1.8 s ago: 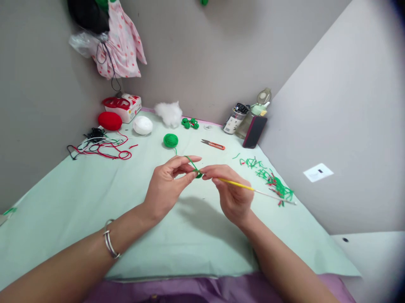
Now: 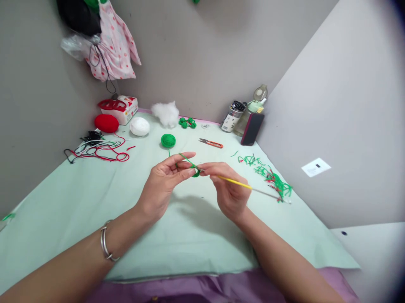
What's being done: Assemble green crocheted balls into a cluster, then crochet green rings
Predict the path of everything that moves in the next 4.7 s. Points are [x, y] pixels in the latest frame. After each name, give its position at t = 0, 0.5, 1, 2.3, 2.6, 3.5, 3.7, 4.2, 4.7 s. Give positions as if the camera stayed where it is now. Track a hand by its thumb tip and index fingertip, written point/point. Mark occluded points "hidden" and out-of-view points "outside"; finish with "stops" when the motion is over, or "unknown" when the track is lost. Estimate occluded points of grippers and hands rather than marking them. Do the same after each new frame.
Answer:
yellow crochet hook: [235, 182] [221, 202] [242, 165] [231, 157] [228, 168] [212, 198] [240, 161] [209, 169] [200, 185]
green crocheted ring: [196, 172] [200, 173] [193, 171] [195, 176] [194, 175] [197, 179] [192, 169] [188, 169] [186, 171]
green yarn strand: [185, 158] [193, 164] [186, 157] [191, 160] [187, 159] [192, 162] [186, 160] [180, 158] [184, 158]
left hand: [197, 170]/[195, 155] [202, 173]/[202, 158] [195, 168]/[195, 152] [198, 175]/[203, 156] [198, 174]/[198, 153] [199, 169]/[199, 156] [195, 166]/[198, 156] [190, 160]/[186, 163] [193, 163]/[193, 158]
right hand: [213, 177]/[202, 176] [206, 181]/[195, 178] [220, 165]/[213, 165] [223, 157]/[217, 164] [208, 169]/[201, 168] [204, 177]/[195, 172] [221, 162]/[213, 162] [198, 170]/[192, 161] [213, 144]/[211, 145]

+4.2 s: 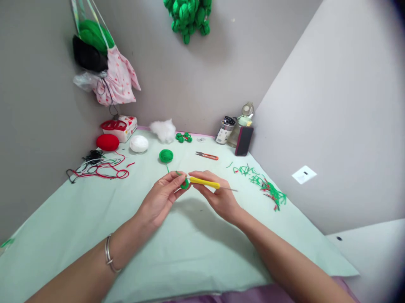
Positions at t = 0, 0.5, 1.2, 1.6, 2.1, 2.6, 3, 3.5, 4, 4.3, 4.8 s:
yellow crochet hook: [204, 183] [198, 198] [197, 213] [198, 222] [195, 201] [210, 184] [207, 183] [215, 177] [204, 193] [204, 192] [211, 180]
orange thread snips: [207, 156] [207, 155] [205, 184] [203, 189] [201, 180] stops
green crocheted ring: [185, 183] [184, 185] [190, 196] [193, 203] [186, 189] [186, 188] [186, 189] stops
green yarn strand: [178, 173] [181, 173] [189, 176] [193, 180] [166, 172] stops
left hand: [187, 176]/[184, 178] [190, 178]/[190, 173] [198, 190]/[198, 170] [202, 199]/[204, 176] [193, 183]/[189, 169] [196, 190]/[194, 179] [196, 191]/[194, 179] [196, 192]/[194, 181] stops
right hand: [195, 183]/[189, 176] [208, 157]/[207, 158] [210, 179]/[205, 196] [204, 183]/[205, 203] [193, 199]/[189, 188] [200, 185]/[199, 189] [197, 187]/[199, 192] [203, 179]/[203, 183] [202, 192]/[196, 193] [201, 194]/[196, 193] [202, 185]/[200, 188]

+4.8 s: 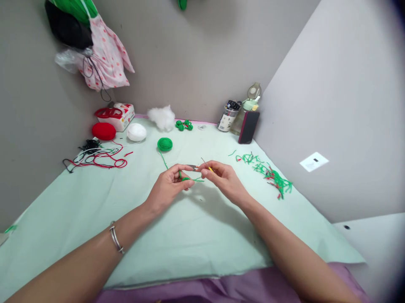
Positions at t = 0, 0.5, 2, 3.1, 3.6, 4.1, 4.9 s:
yellow crochet hook: [210, 168] [205, 178] [201, 191] stops
orange thread snips: [197, 168] [197, 168] [200, 166] [201, 170] [202, 171] [204, 168] [211, 165]
green crocheted ring: [186, 179] [185, 179] [178, 173] [184, 177] [190, 180] [191, 178] [193, 177]
left hand: [196, 181]/[193, 171] [195, 181]/[195, 179] [181, 168]/[180, 164] [190, 175]/[187, 170] [187, 171]/[186, 174] [192, 177]/[189, 173] [196, 178]/[195, 177]
right hand: [200, 173]/[199, 176] [197, 178]/[200, 186] [206, 170]/[200, 171] [195, 178]/[198, 179] [191, 181]/[194, 185] [194, 174]/[199, 184] [201, 177]/[201, 178]

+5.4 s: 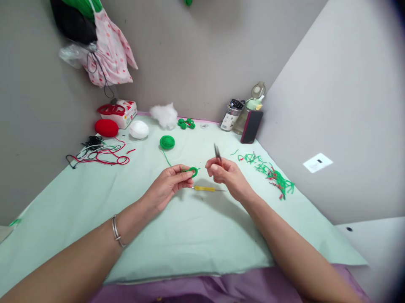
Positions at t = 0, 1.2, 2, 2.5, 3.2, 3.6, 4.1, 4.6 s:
orange thread snips: [218, 157] [207, 167] [200, 168] stops
green crocheted ring: [193, 172] [192, 170] [189, 180] [200, 188] [201, 173] [219, 159] stops
left hand: [196, 174]/[193, 174] [195, 172]/[192, 172] [196, 192]/[195, 181] [203, 190]/[196, 181] [192, 169]/[188, 172] [190, 166]/[188, 170] [189, 163]/[205, 170] [190, 165]/[197, 174]
right hand: [209, 165]/[208, 171] [208, 166]/[206, 177] [190, 185]/[197, 181] [201, 173]/[201, 176] [202, 174]/[202, 178] [215, 159]/[214, 158] [201, 171]/[197, 172] [239, 152]/[239, 143]

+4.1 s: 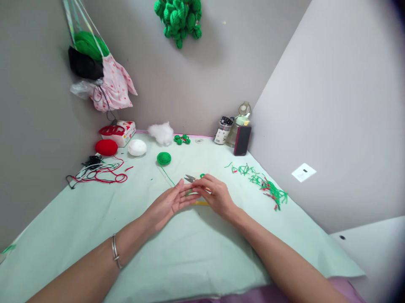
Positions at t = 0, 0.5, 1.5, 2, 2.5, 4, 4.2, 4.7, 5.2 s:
green yarn strand: [168, 178] [167, 177] [172, 171] [179, 178] [185, 184] [185, 178] [185, 182] stops
left hand: [184, 179]/[200, 185] [185, 181]/[192, 189] [191, 178]/[193, 196] unknown
right hand: [196, 187]/[192, 187] [231, 166]/[231, 157] [191, 184]/[189, 195] unknown

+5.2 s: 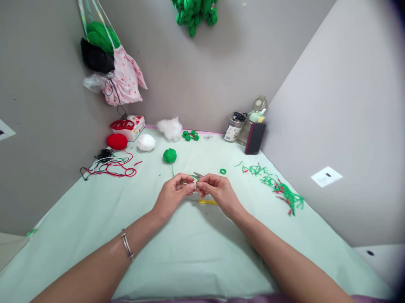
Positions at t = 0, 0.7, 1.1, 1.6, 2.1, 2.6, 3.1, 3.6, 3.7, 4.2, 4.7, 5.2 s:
yellow crochet hook: [208, 202] [208, 202] [207, 204] [207, 204] [215, 194] [215, 189] [219, 186] [220, 177] [225, 176] [220, 185] [229, 162] [210, 176]
green yarn strand: [193, 181] [194, 183] [189, 177] [184, 170] [184, 171] [188, 172] [189, 174] [189, 174] [188, 175] [194, 184] [190, 180] [194, 188]
left hand: [197, 185]/[194, 183] [196, 188]/[194, 190] [190, 182]/[188, 184] [185, 175]/[183, 176] [186, 176]/[184, 178] [191, 178]/[188, 181] [191, 177]/[189, 181] [192, 178]/[189, 182] [193, 178]/[189, 181] [197, 186]/[196, 172] [197, 187]/[192, 172] [197, 187]/[193, 174]
right hand: [196, 183]/[198, 186] [196, 182]/[198, 186] [207, 206]/[207, 206] [209, 204]/[207, 207] [207, 190]/[200, 181] [211, 181]/[210, 182] [214, 177]/[210, 180] [220, 167]/[219, 173] [221, 165]/[220, 173] [214, 176]/[207, 173] [221, 167]/[218, 179] [200, 182]/[205, 190]

